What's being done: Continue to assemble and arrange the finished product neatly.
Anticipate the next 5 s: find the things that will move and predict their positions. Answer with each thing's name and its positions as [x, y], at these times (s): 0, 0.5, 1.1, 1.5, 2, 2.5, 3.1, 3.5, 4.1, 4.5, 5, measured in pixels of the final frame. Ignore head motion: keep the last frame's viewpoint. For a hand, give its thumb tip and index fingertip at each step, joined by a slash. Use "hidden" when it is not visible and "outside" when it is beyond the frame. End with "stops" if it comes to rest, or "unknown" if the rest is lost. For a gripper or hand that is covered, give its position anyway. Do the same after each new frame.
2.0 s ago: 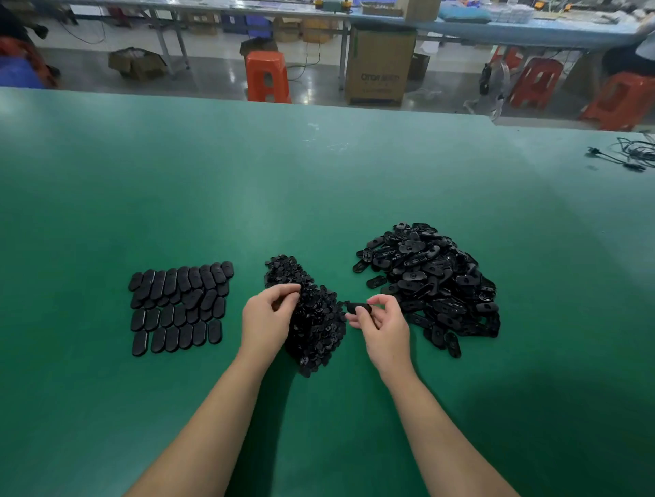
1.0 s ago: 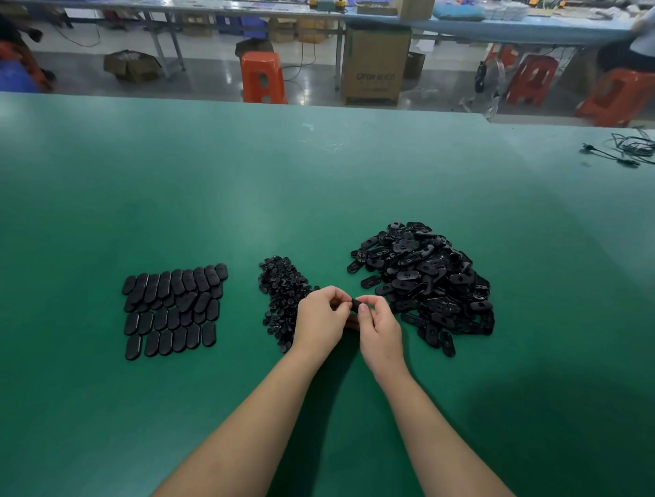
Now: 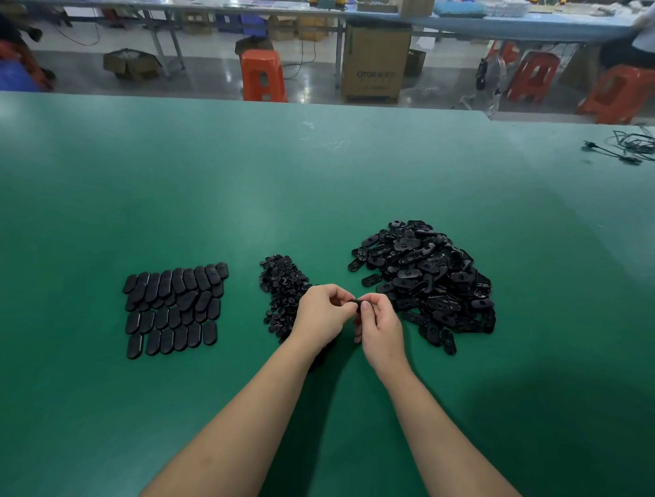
black oval plastic shell: [357, 303] [358, 304] [359, 306] [327, 299] [172, 301] [178, 302] stops
black oval plastic shell: [372, 280] [372, 280] [372, 280] [372, 280] [372, 280] [372, 280] [372, 280] [359, 294] [361, 293] [354, 301] [356, 307]
left hand: [354, 305]/[354, 304] [354, 307]/[352, 308] [354, 308]/[354, 303] [326, 303]/[319, 294] [174, 303]/[162, 305] [263, 293]/[263, 286] [268, 307]/[265, 292] [268, 306]/[263, 290] [266, 303]/[267, 295] [269, 304]/[269, 299] [274, 303]/[269, 291]
right hand: [364, 304]/[357, 306] [363, 306]/[355, 306] [360, 305]/[357, 304] [362, 303]/[358, 301] [359, 307]/[353, 310] [358, 308]/[352, 312] [354, 299]/[353, 288] [364, 293]/[354, 280] [362, 293]/[358, 293] [357, 306]/[356, 302] [357, 310]/[359, 302]

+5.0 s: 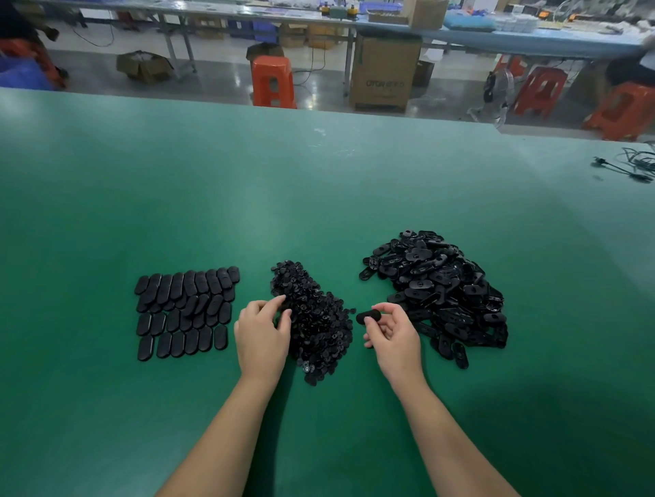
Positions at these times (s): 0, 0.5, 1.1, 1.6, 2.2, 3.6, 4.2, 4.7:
small black plastic button: hidden hidden [284, 311] [282, 302] [302, 292] [367, 310] hidden hidden
left hand: [285, 310]/[281, 298] [285, 310]/[286, 312] [283, 313]/[284, 313] [280, 307]/[282, 301] [296, 297]/[305, 292] [363, 313]/[365, 314] [366, 311]/[371, 314] [375, 309]/[367, 301]
right hand: [369, 320]/[372, 312] [371, 316]/[375, 317] [372, 317]/[377, 317] [378, 315]/[380, 316] [382, 317]/[369, 305] stops

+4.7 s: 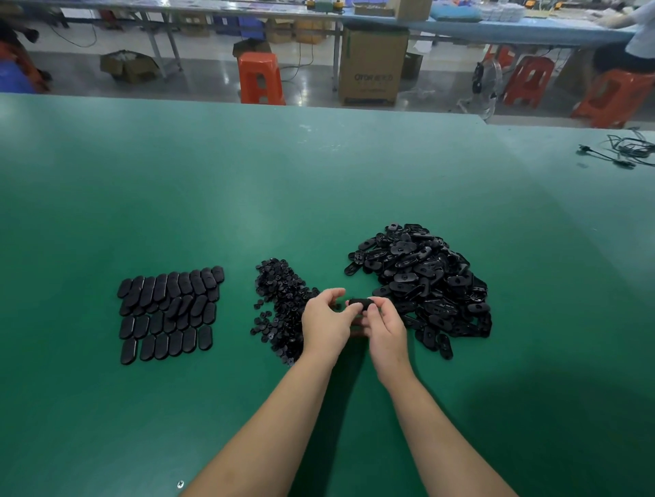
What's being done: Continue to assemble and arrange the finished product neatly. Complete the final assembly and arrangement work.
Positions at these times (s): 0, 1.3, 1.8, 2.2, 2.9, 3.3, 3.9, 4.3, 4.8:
black oval plastic shell: [360, 304] [359, 307] [356, 307] [295, 300] [157, 308] stops
black oval plastic shell: [412, 322] [412, 322] [412, 322] [412, 322] [412, 322] [412, 322] [412, 322] [407, 318] [376, 309]
left hand: [358, 304]/[351, 296] [356, 310]/[349, 314] [354, 306]/[353, 293] [295, 305]/[288, 300] [160, 307]/[148, 303] [249, 300]/[252, 297] [255, 307]/[253, 311] [255, 306]/[255, 310] [256, 308]/[257, 302]
right hand: [370, 307]/[360, 305] [360, 308]/[355, 306] [365, 305]/[357, 307] [363, 306]/[356, 300] [363, 307]/[357, 300] [362, 308]/[356, 303] [358, 310]/[351, 306] [406, 314]/[404, 307] [382, 310]/[374, 292]

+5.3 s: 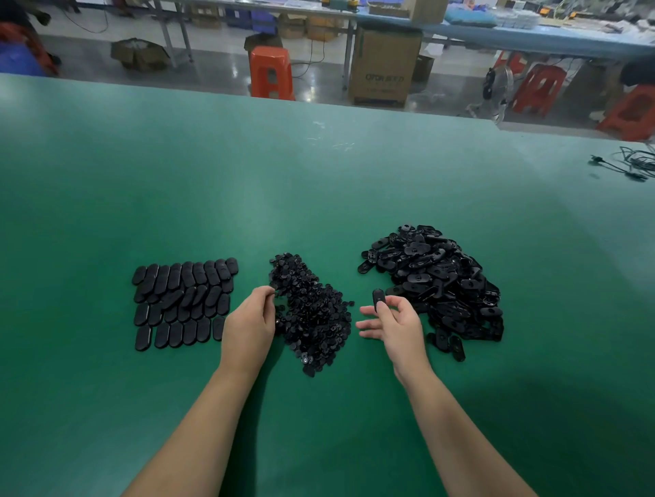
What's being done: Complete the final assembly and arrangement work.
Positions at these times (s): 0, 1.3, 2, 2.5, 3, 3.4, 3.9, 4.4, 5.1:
small black plastic button: [273, 293] [270, 295] [370, 306] hidden hidden hidden hidden hidden hidden
left hand: [269, 300]/[271, 295] [268, 303]/[269, 293] [362, 310]/[369, 311] [364, 308]/[368, 306] [368, 303]/[362, 295] [367, 300]/[364, 297] [367, 301]/[367, 304] [367, 298]/[367, 300] [373, 308]/[370, 310]
right hand: [380, 303]/[378, 301] [377, 310]/[375, 304] [380, 310]/[375, 310] [380, 309]/[373, 310] [383, 311]/[374, 312] [380, 311]/[372, 314] [381, 310]/[374, 312] [379, 310]/[373, 312] [376, 312]/[371, 300]

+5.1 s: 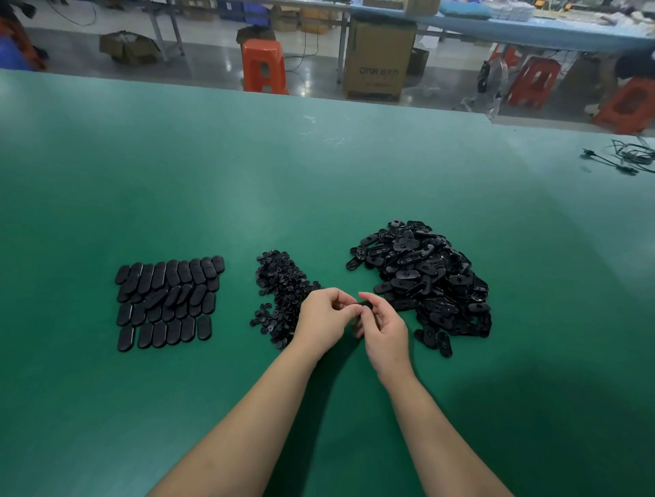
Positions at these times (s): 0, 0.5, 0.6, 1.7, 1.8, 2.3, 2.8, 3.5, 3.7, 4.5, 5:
black oval plastic shell: [365, 306] [364, 306] [363, 306] [326, 297] [279, 284] [136, 300] stops
black oval plastic shell: [383, 287] [383, 287] [383, 287] [383, 287] [383, 287] [383, 287] [383, 287] [383, 287] [383, 287] [381, 284] [370, 268]
left hand: [360, 305]/[357, 307] [355, 306]/[358, 309] [353, 306]/[355, 309] [322, 303]/[321, 292] [277, 292]/[270, 282] [139, 303]/[127, 301] [248, 292]/[251, 293] [260, 310]/[261, 309] [258, 308]/[260, 307] [261, 310]/[262, 309] [265, 310]/[262, 311]
right hand: [364, 309]/[358, 297] [364, 308]/[358, 298] [364, 307]/[357, 298] [368, 304]/[363, 293] [365, 305]/[361, 295] [364, 308]/[358, 301] [363, 310]/[355, 307] [360, 312]/[352, 310] [362, 305]/[353, 302] [393, 287]/[386, 281] [370, 273]/[367, 259]

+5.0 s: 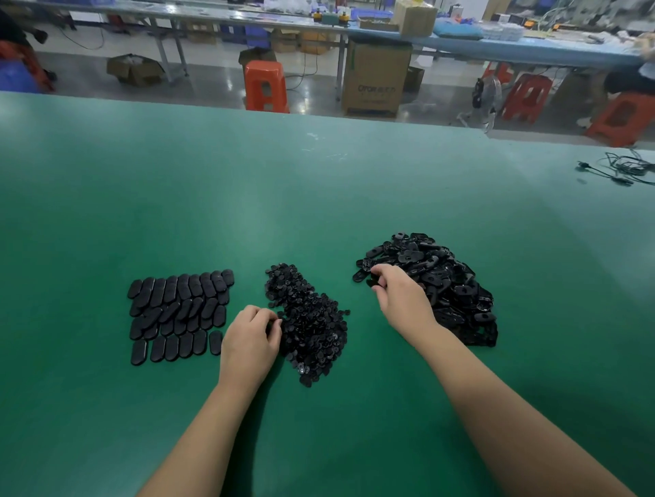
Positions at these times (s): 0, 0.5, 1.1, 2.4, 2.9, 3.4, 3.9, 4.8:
black oval plastic shell: [377, 280] [366, 307] [367, 313] stops
small black plastic button: hidden [280, 320] [278, 314] [361, 308] [364, 307] hidden hidden hidden
left hand: [275, 322]/[272, 324] [278, 324]/[275, 326] [274, 323]/[275, 315] [357, 310]/[359, 307] [359, 308]/[363, 309] [355, 308]/[362, 310] [364, 311]/[357, 310] [363, 311]/[361, 314]
right hand: [377, 285]/[374, 271] [368, 307]/[370, 292] [370, 314]/[370, 316] [376, 311]/[369, 307] [373, 313]/[365, 307] stops

